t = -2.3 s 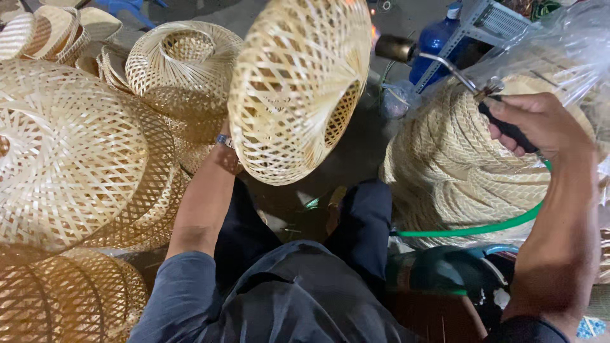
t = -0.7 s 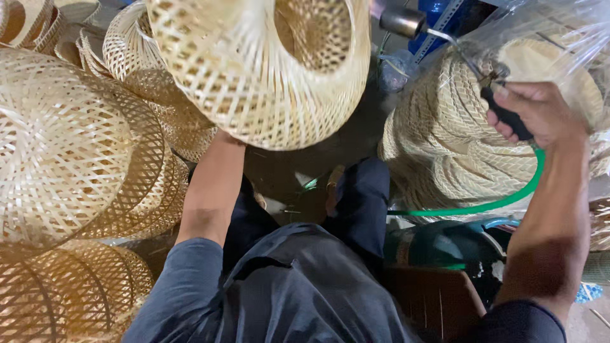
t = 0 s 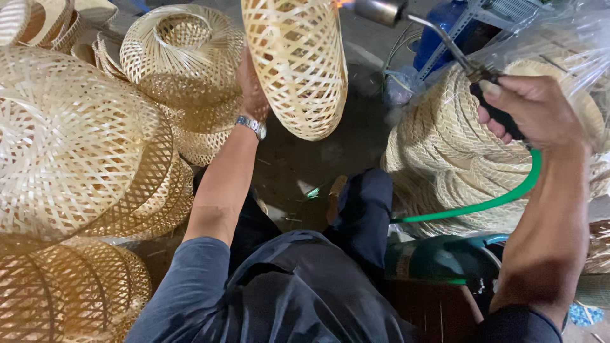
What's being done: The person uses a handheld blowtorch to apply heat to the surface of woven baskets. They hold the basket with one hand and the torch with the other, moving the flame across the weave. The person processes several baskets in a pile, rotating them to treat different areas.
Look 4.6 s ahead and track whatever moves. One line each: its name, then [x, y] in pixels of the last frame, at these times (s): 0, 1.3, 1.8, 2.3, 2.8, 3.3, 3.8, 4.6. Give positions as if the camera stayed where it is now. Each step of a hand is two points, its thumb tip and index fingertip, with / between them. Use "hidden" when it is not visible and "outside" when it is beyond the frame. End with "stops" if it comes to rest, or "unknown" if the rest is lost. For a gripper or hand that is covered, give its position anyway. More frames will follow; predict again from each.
round woven bamboo basket: [295, 52] [273, 45] [265, 51] [280, 52] [287, 63] [316, 61] [294, 52] [291, 44]
black-handled blowtorch with green hose: [468, 67] [466, 116] [458, 102] [457, 108] [486, 93] [490, 88] [484, 118] [473, 102]
left hand: [248, 47]/[266, 39] [229, 58]/[258, 46] [236, 51]/[265, 42] [226, 49]/[250, 31] [240, 51]/[272, 49] [265, 31]/[283, 30] [235, 41]/[261, 34] [221, 19]/[247, 25]
right hand: [486, 95]/[478, 104] [487, 132]/[481, 142] [477, 114]/[474, 129] [487, 121]/[482, 133] [511, 107]/[503, 115] [524, 100]/[516, 119] [510, 132]/[501, 143] [499, 121]/[494, 133]

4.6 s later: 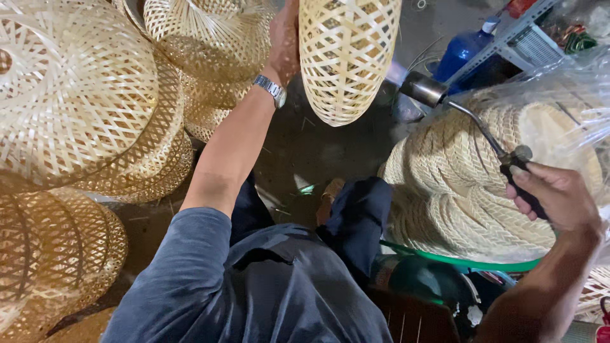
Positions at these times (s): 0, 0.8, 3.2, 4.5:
round woven bamboo basket: [348, 43] [343, 42] outside outside
black-handled blowtorch with green hose: [499, 151] [503, 129] [413, 37] outside
left hand: outside/[313, 10] [287, 21]/[307, 15] [268, 16]/outside [218, 196]/[214, 191]
right hand: [518, 175]/[509, 185] [521, 154]/[509, 165] [418, 62]/[422, 74] outside

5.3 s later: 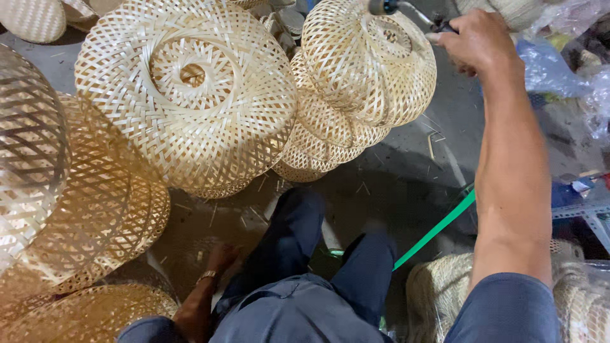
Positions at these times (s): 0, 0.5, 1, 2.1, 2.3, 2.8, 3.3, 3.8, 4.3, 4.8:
black-handled blowtorch with green hose: [429, 24] [399, 39] [452, 106] [499, 96] [499, 65] [446, 35] [453, 94] [460, 146] [465, 192] [472, 207]
left hand: [244, 246]/[237, 249] [243, 245]/[234, 251] [244, 244]/[234, 251] [238, 246]/[229, 248] [237, 246]/[228, 248] [229, 242]/[222, 243] [241, 208]/[239, 203] [427, 197]/[439, 168] [462, 218]/[473, 201] [459, 231]/[471, 200]
right hand: [431, 38]/[447, 52] [414, 60]/[423, 49] [456, 132]/[473, 125] [503, 112]/[501, 126] [503, 81]/[503, 95] [452, 55]/[462, 69] [391, 120]/[392, 121] [384, 161]/[387, 151] [433, 218]/[451, 211] [446, 226]/[453, 219]

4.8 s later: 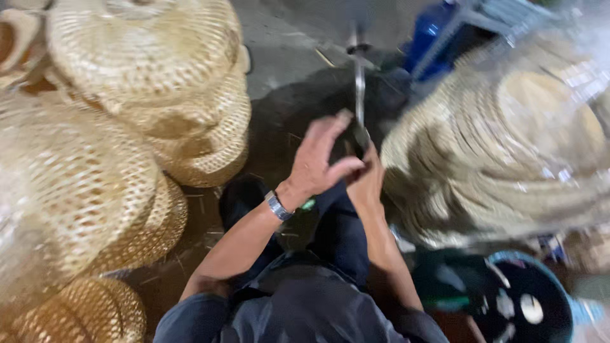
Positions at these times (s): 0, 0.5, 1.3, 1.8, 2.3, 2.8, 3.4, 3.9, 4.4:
black-handled blowtorch with green hose: [360, 119] [373, 144] [418, 151] [432, 172] [447, 238] [437, 259] [455, 267] [470, 270] [460, 258]
left hand: [351, 160]/[340, 126] [362, 169]/[367, 153] [397, 192]/[406, 162] [405, 196]/[418, 168] [404, 235]/[428, 226] [391, 250]/[412, 241] [411, 256]/[422, 245] [430, 268]/[444, 256] [425, 251]/[439, 243]
right hand: [353, 153]/[354, 142] [362, 177]/[374, 157] [387, 162]/[415, 163] [402, 192]/[429, 178] [387, 318]/[397, 288] [392, 330]/[389, 307] [382, 336]/[386, 314] [382, 340]/[384, 315] [380, 338]/[385, 328]

